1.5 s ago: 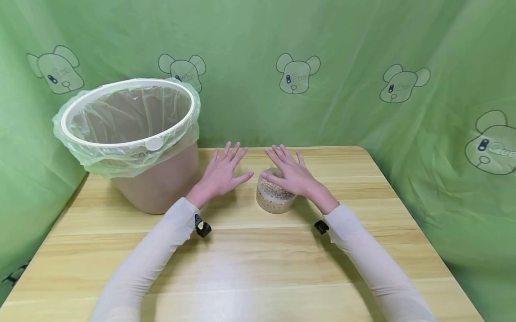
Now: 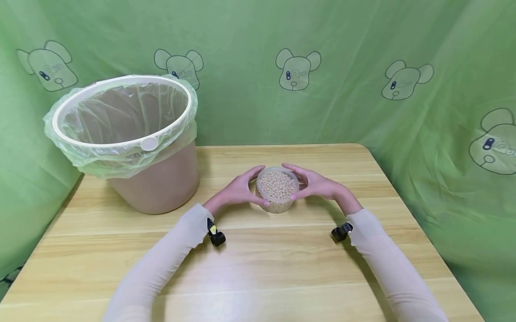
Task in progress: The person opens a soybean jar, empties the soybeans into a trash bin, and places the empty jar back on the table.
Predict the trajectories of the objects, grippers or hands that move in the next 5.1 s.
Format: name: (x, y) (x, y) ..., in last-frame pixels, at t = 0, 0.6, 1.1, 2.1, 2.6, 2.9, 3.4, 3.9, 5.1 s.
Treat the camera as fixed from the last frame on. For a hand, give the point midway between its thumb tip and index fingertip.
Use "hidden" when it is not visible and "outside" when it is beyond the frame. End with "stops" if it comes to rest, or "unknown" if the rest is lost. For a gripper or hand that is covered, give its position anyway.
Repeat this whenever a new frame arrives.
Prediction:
clear round plastic jar: (277, 191) (277, 191) (270, 187) (247, 172) (242, 149) (245, 142) stops
translucent round jar lid: (277, 182) (277, 183) (270, 180) (247, 164) (242, 139) (246, 134) (246, 139) (244, 135) (246, 130)
left hand: (279, 184) (280, 185) (273, 180) (252, 165) (250, 139) (253, 135) (256, 139) (254, 134) (254, 131)
right hand: (299, 180) (297, 184) (291, 180) (268, 164) (264, 144) stops

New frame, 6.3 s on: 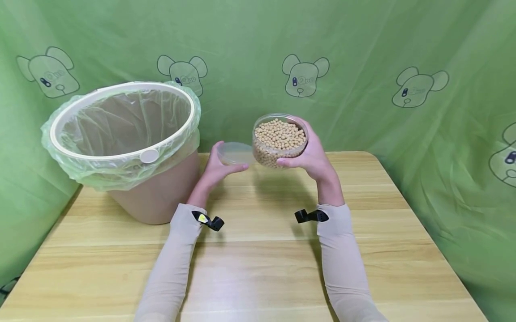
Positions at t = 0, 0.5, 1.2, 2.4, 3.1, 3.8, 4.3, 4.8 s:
clear round plastic jar: (279, 141) (276, 142) (273, 145) (271, 146) (275, 143) (261, 112) (244, 84) (221, 75)
translucent round jar lid: (236, 154) (237, 170) (240, 177) (238, 182) stops
left hand: (246, 153) (248, 166) (248, 176) (248, 154) (240, 118) (202, 126) (202, 124) (196, 124)
right hand: (296, 139) (292, 142) (289, 143) (288, 144) (291, 141) (280, 107) (262, 79) (241, 70)

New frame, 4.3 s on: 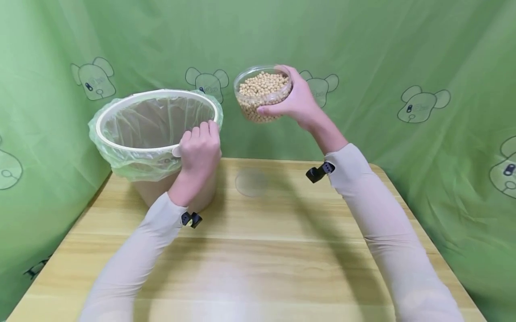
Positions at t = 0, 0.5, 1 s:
clear round plastic jar: (263, 94) (243, 86) (231, 82)
right hand: (280, 90) (261, 82) (248, 79)

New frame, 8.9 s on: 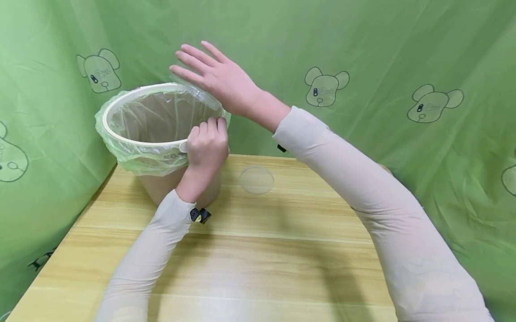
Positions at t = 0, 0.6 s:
right hand: (210, 71) (224, 70)

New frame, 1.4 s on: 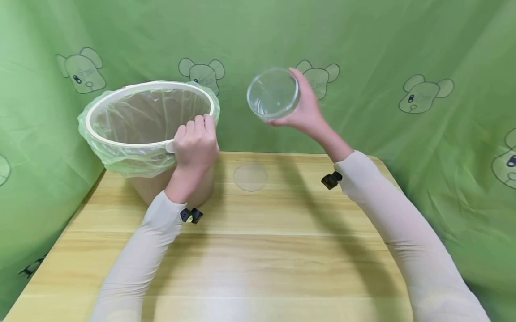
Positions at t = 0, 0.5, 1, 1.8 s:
clear round plastic jar: (273, 95) (292, 137) (293, 164) (291, 169)
right hand: (291, 97) (308, 137) (309, 159) (307, 166)

